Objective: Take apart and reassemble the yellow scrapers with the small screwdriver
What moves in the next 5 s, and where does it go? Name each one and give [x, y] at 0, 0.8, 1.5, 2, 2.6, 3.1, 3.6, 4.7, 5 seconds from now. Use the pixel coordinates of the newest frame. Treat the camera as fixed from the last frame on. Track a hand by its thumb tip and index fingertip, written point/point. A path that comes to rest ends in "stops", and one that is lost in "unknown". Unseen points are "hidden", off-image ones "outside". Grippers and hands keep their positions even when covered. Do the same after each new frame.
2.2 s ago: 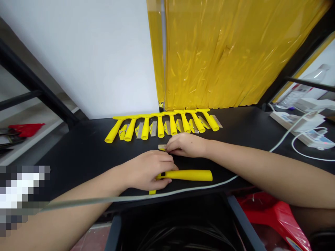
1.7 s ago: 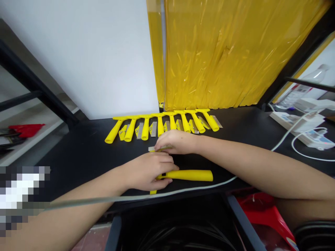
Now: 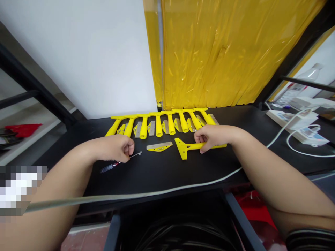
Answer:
yellow scraper handle: [196, 146] [207, 144] [207, 144] [207, 144] [207, 144] [193, 147] [173, 127] [157, 134] [157, 136]
metal scraper blade: [159, 145] [159, 145] [159, 145] [159, 145] [159, 145] [159, 145] hidden [172, 144] [172, 144]
small screwdriver: [117, 164] [124, 156] [149, 157] [132, 153] [109, 157] hidden hidden hidden hidden
tiny metal screw: [141, 153] [143, 143] [167, 144] [165, 148] [164, 152] stops
left hand: [123, 159]/[128, 157] [134, 152]/[137, 152] [157, 154]/[161, 153] [139, 154]/[145, 152] [114, 155]/[121, 153] [135, 149]/[137, 149] [179, 142]/[178, 133] [159, 139]/[155, 137] [157, 141]/[156, 137]
right hand: [202, 154]/[202, 146] [188, 144]/[187, 136] [162, 153]/[160, 146] [168, 149]/[166, 149] [168, 151]/[167, 150] [196, 153]/[192, 148] [175, 127]/[177, 118] [183, 148]/[182, 150] [182, 149]/[180, 145]

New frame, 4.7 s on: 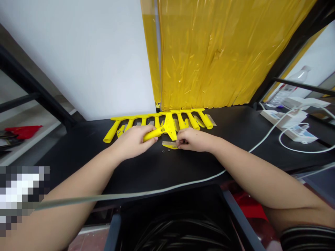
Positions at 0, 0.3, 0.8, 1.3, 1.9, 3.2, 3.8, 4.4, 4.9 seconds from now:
yellow scraper handle: [156, 133] [156, 135] [155, 136] [154, 134] [157, 137] [157, 138] [158, 138] [155, 140] [153, 140]
metal scraper blade: [171, 144] [171, 144] [179, 145] [181, 140] [177, 133] [175, 132] [175, 133] [168, 134] [166, 135]
left hand: [157, 138]/[154, 137] [156, 140]/[155, 137] [155, 141]/[154, 139] [155, 140]/[153, 138] [156, 141]/[156, 138] [157, 141]/[157, 138] [157, 141]/[166, 130] stops
right hand: [181, 147]/[180, 149] [180, 148]/[178, 144] [181, 149]/[178, 143] [182, 143]/[180, 139] [176, 137]/[180, 132] [174, 135]/[179, 129] [171, 137]/[174, 135] [176, 139]/[174, 138] [180, 147]/[176, 150]

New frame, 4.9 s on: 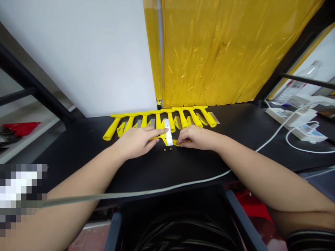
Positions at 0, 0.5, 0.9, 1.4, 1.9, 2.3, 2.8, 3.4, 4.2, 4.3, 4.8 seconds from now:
metal scraper blade: [168, 132] [168, 131] [167, 132] [167, 132] [168, 133] [168, 134] [171, 135] [172, 134] [174, 133] stops
yellow blade clamp plate: [178, 143] [178, 142] [176, 142] [179, 142] [181, 140] [180, 129] [178, 135] [175, 132] [174, 133] stops
right hand: [182, 145]/[177, 148] [183, 146]/[180, 147] [180, 148]/[177, 149] [183, 145]/[180, 142] [187, 146]/[183, 142] [183, 131]/[183, 131] [175, 133]/[174, 132] [173, 134]/[180, 122] [171, 138]/[178, 122] [172, 137]/[177, 123] [171, 137]/[173, 123]

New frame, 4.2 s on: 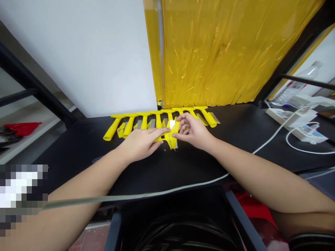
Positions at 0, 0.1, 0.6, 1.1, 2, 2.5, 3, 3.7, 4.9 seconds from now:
metal scraper blade: [174, 134] [174, 134] [175, 135] [177, 136] [180, 138] [179, 137] [179, 137] [179, 136] [178, 134]
left hand: [161, 141]/[168, 130] [161, 142]/[168, 130] [161, 143]/[171, 135] [163, 143]/[170, 136] [165, 144]/[173, 141] [166, 144]/[169, 139] [165, 144]/[170, 140] [165, 143]/[170, 139] [164, 141]/[172, 137]
right hand: [171, 138]/[178, 123] [172, 138]/[177, 123] [171, 138]/[173, 124] [173, 138]/[174, 123] [172, 135]/[176, 126] [173, 135]/[175, 131] [173, 137]/[175, 133] [173, 133]/[176, 132] [173, 133]/[176, 130]

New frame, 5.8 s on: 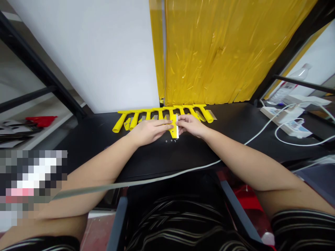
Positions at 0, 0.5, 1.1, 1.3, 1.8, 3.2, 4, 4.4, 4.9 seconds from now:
yellow scraper handle: [164, 129] [153, 121] [154, 122] [155, 123] [158, 126] [165, 134] [167, 135] [167, 132] [158, 123]
metal scraper blade: [177, 127] [166, 115] [168, 118] [168, 120] [170, 124] [180, 137] [182, 138] [181, 134] [170, 120]
yellow blade clamp plate: [173, 128] [163, 115] [164, 118] [165, 120] [167, 125] [176, 136] [178, 137] [177, 133] [167, 120]
tiny metal screw: [167, 141] [167, 141] [170, 134] [171, 132] [173, 126] [174, 126] [176, 127] hidden hidden
left hand: [165, 131]/[173, 128] [156, 123]/[162, 118] [157, 125]/[162, 122] [158, 126]/[163, 124] [159, 129]/[165, 127] [166, 138]/[175, 137] [168, 138]/[176, 138] [167, 137]/[175, 136] [159, 126]/[164, 125]
right hand: [173, 124]/[176, 124] [171, 141]/[167, 142] [170, 142]/[170, 144] [173, 139]/[172, 142] [175, 129]/[175, 130] [177, 130]/[175, 127] [178, 129]/[176, 127] [177, 127]/[176, 121] [177, 130]/[176, 130]

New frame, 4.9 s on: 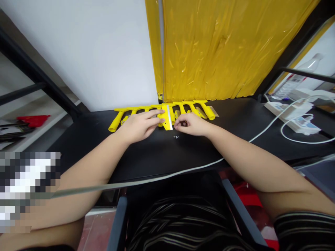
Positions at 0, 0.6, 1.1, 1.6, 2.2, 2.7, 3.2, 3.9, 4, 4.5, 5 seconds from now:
yellow scraper handle: [156, 121] [156, 122] [160, 121] [162, 120] [149, 112] [161, 120] [162, 122] [129, 102] [127, 103] [126, 112] [134, 117]
metal scraper blade: [170, 118] [169, 119] [174, 117] [175, 117] [162, 105] [174, 117] [174, 119] [136, 86] [133, 87] [131, 83] [143, 90]
yellow blade clamp plate: [166, 119] [166, 120] [170, 119] [171, 119] [159, 107] [170, 119] [170, 120] [134, 91] [131, 91] [131, 88] [142, 96]
small screwdriver: hidden hidden hidden hidden hidden hidden hidden [113, 145] [113, 145] [116, 149] [161, 146]
tiny metal screw: [174, 136] [175, 126] [171, 125] hidden hidden hidden hidden hidden hidden hidden hidden
left hand: [157, 125]/[163, 123] [156, 125]/[163, 124] [163, 126]/[169, 125] [163, 126]/[170, 124] [152, 118]/[159, 115] [161, 126]/[167, 125] [159, 128]/[170, 128] [137, 103]/[133, 95] [135, 102]/[129, 94] [133, 101]/[124, 94] [142, 108]/[133, 100]
right hand: [176, 128]/[175, 129] [177, 132]/[175, 132] [170, 129]/[173, 127] [171, 127]/[177, 116] [175, 125]/[177, 123] [170, 127]/[175, 123] [170, 128]/[175, 124] [168, 137]/[164, 136] [162, 145]/[155, 142] [126, 151]/[124, 151] [167, 145]/[162, 149]

